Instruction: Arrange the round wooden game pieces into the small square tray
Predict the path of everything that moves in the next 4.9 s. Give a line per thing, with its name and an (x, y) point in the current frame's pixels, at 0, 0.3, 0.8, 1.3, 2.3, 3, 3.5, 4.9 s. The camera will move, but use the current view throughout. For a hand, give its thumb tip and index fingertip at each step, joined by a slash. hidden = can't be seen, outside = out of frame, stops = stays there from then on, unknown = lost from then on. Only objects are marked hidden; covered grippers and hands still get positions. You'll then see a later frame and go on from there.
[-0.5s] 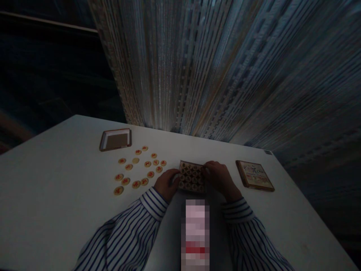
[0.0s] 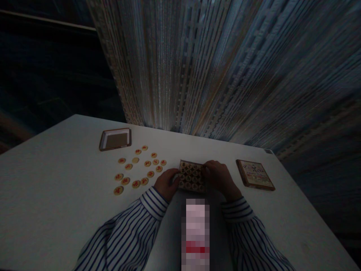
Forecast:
left hand: (178, 178)/(180, 172) (178, 177)/(181, 172) (178, 178)/(181, 172) (178, 178)/(181, 172) (178, 178)/(181, 173) (176, 188)/(177, 178) (176, 188)/(178, 181) (175, 189)/(178, 183)
right hand: (204, 170)/(204, 169) (204, 169)/(203, 169) (204, 169)/(203, 168) (204, 170)/(201, 168) (200, 170)/(197, 166) (209, 190)/(207, 177) (208, 193)/(203, 182) (208, 193)/(203, 185)

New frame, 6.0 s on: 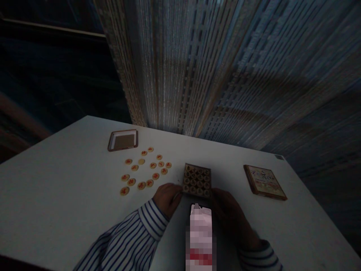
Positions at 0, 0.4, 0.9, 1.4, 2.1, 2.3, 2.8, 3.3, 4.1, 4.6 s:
round wooden game piece with red character: (164, 171) (164, 171) (164, 171) (164, 171) (165, 172) (165, 172) (166, 172) (168, 170) (176, 177) (179, 180)
left hand: (179, 194)/(184, 190) (179, 194)/(183, 189) (175, 199)/(179, 193) (168, 192)/(171, 187) (164, 174)/(165, 169) (164, 177)/(165, 170) (165, 174)/(165, 169) (167, 173)/(168, 166) (174, 180)/(173, 174) (179, 186)/(179, 177)
right hand: (214, 199)/(209, 190) (214, 198)/(211, 189) (214, 198)/(211, 190) (211, 198)/(209, 187) (199, 184)/(193, 176) (191, 179)/(187, 173) (187, 180)/(182, 173) (188, 180)/(183, 173) (182, 178)/(178, 176) (180, 179)/(175, 180)

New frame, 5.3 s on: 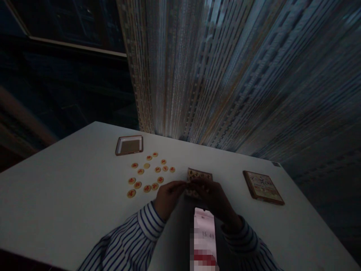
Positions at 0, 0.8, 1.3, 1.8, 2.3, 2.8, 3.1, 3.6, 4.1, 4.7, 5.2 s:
round wooden game piece with red character: (188, 186) (195, 194) (202, 194) (202, 195) (216, 190) (216, 190) (216, 191) (212, 194) stops
left hand: (184, 187)/(188, 185) (195, 192)/(198, 192) (200, 193)/(202, 193) (200, 194)/(201, 194) (188, 184)/(186, 183) (186, 187)/(187, 185) stops
right hand: (193, 185)/(189, 183) (203, 198)/(198, 192) (206, 200)/(203, 192) (204, 203)/(202, 193) (214, 195)/(212, 187) (216, 194)/(217, 187) (216, 194)/(215, 190) (213, 196)/(211, 192) (210, 197)/(208, 194) stops

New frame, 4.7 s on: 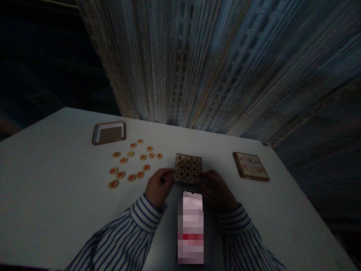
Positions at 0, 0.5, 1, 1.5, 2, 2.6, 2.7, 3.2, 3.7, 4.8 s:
left hand: (172, 175)/(173, 172) (173, 175)/(174, 172) (173, 175)/(174, 172) (173, 175)/(174, 171) (174, 176)/(175, 171) (174, 182)/(177, 170) (174, 181)/(176, 169) (174, 181)/(174, 171) (161, 186)/(162, 176) (139, 177)/(141, 170)
right hand: (198, 181)/(197, 177) (198, 181)/(197, 178) (199, 181)/(197, 177) (199, 181)/(198, 178) (200, 182)/(201, 172) (199, 184)/(199, 170) (199, 184)/(199, 170) (201, 178)/(205, 170) (196, 179)/(197, 176) (168, 178)/(169, 180)

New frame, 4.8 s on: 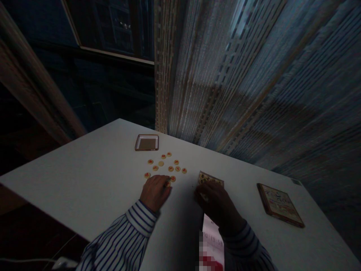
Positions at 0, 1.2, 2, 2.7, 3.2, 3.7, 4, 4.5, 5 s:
round wooden game piece with red character: (168, 184) (170, 183) (173, 183) (187, 187) (205, 193) (206, 194) (206, 196) stops
left hand: (168, 186)/(170, 179) (170, 185)/(171, 177) (173, 188)/(175, 178) (187, 191)/(189, 180) (204, 196)/(204, 184) (206, 198)/(205, 187) (205, 197)/(206, 192) (207, 195)/(209, 192) (208, 198)/(206, 194)
right hand: (196, 192)/(197, 195) (192, 189)/(192, 192) (193, 195)/(193, 195) (210, 201)/(206, 199) (214, 201)/(209, 194) (210, 202)/(207, 193) (212, 202)/(210, 195) (209, 202)/(210, 196) (208, 202)/(208, 194)

